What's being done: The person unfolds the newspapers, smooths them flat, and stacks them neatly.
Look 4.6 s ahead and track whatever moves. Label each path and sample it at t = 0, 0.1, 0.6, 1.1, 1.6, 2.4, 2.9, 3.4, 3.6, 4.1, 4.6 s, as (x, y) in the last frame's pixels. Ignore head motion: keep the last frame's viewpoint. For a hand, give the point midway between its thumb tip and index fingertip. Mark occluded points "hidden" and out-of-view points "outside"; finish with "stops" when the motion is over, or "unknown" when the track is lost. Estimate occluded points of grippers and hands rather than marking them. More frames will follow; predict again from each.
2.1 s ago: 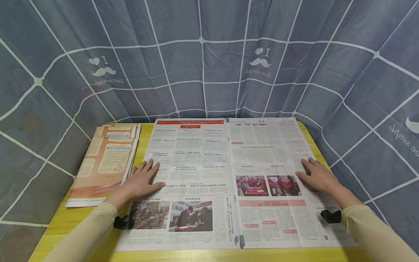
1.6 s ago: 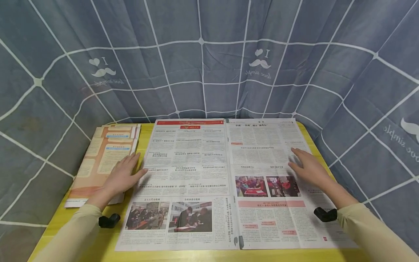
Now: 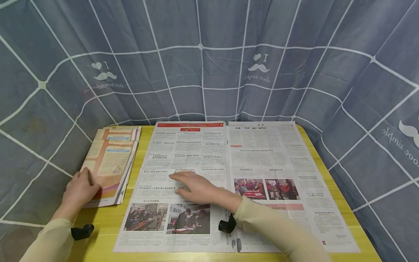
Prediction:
newspaper with orange back page and red masthead: (106, 172) (107, 171) (108, 171) (111, 166) (119, 147) (183, 144) (207, 147) (225, 149) (229, 152) (233, 156) (232, 159)
left hand: (87, 178) (87, 178) (76, 172) (80, 167) (89, 144) (155, 143) (183, 148) (200, 151) (204, 153) (209, 157) (210, 159)
right hand: (170, 183) (168, 184) (163, 185) (165, 181) (169, 172) (198, 150) (225, 151) (243, 152) (248, 153) (251, 157) (250, 159)

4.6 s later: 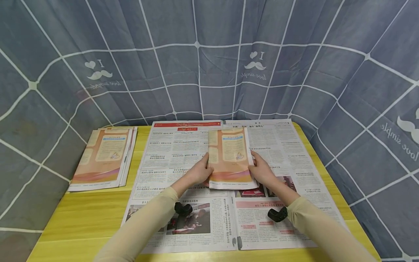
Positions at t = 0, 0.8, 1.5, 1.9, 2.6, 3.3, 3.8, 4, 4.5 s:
newspaper with orange back page and red masthead: (231, 158) (229, 160) (229, 160) (229, 160) (228, 160) (226, 160) (225, 159) (225, 158) (219, 156)
left hand: (209, 158) (208, 162) (212, 171) unknown
right hand: (248, 157) (248, 159) (247, 160) (247, 162) (246, 164) (241, 162) (231, 172) (228, 175) (219, 164)

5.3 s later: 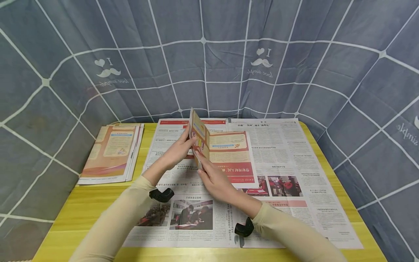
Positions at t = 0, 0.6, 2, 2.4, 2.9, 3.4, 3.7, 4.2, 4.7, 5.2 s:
newspaper with orange back page and red masthead: (213, 154) (209, 156) (209, 157) (209, 157) (212, 158) (221, 161) (227, 164) stops
left hand: (191, 128) (177, 136) (165, 151) (166, 152) (168, 152) (178, 156) (183, 157) (185, 161) (185, 162) (182, 167)
right hand: (195, 161) (223, 157) (255, 153) (253, 153) (250, 155) (260, 155) (267, 156) (269, 159) (268, 163) (267, 166)

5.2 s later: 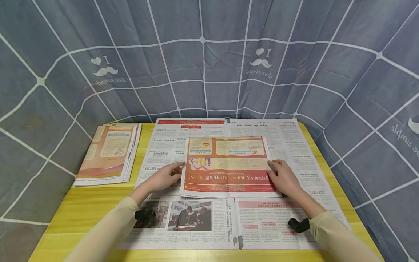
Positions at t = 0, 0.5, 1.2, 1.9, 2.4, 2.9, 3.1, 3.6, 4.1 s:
newspaper with orange back page and red masthead: (228, 166) (228, 166) (228, 166) (228, 165) (229, 165) (229, 165) (229, 165) (230, 161) (232, 154)
left hand: (181, 168) (180, 169) (183, 168) (187, 171) (186, 168) (186, 163) (187, 163) (187, 146) (186, 132)
right hand: (266, 166) (265, 170) (265, 170) (267, 169) (271, 168) (267, 169) (266, 165) (270, 146) (271, 135)

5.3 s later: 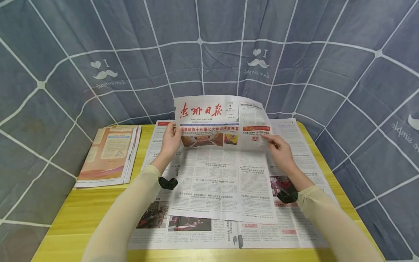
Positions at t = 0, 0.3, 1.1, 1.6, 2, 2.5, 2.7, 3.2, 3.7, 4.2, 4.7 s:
newspaper with orange back page and red masthead: (224, 156) (224, 157) (227, 166) (231, 174) (231, 175) (231, 176) (231, 176) (232, 174) stops
left hand: (179, 123) (177, 123) (184, 129) (186, 134) (189, 137) (189, 142) (190, 145) (190, 149) (191, 147) (192, 147) (221, 158)
right hand: (264, 138) (264, 138) (265, 134) (265, 138) (263, 142) (264, 148) (265, 152) stops

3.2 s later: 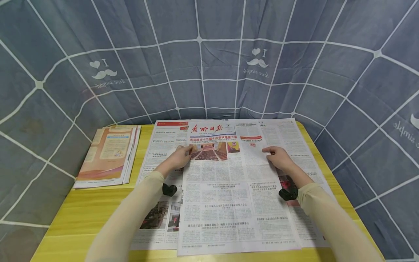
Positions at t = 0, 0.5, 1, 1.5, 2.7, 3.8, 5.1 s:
left hand: (189, 150) (190, 148) (191, 147) (220, 158) unknown

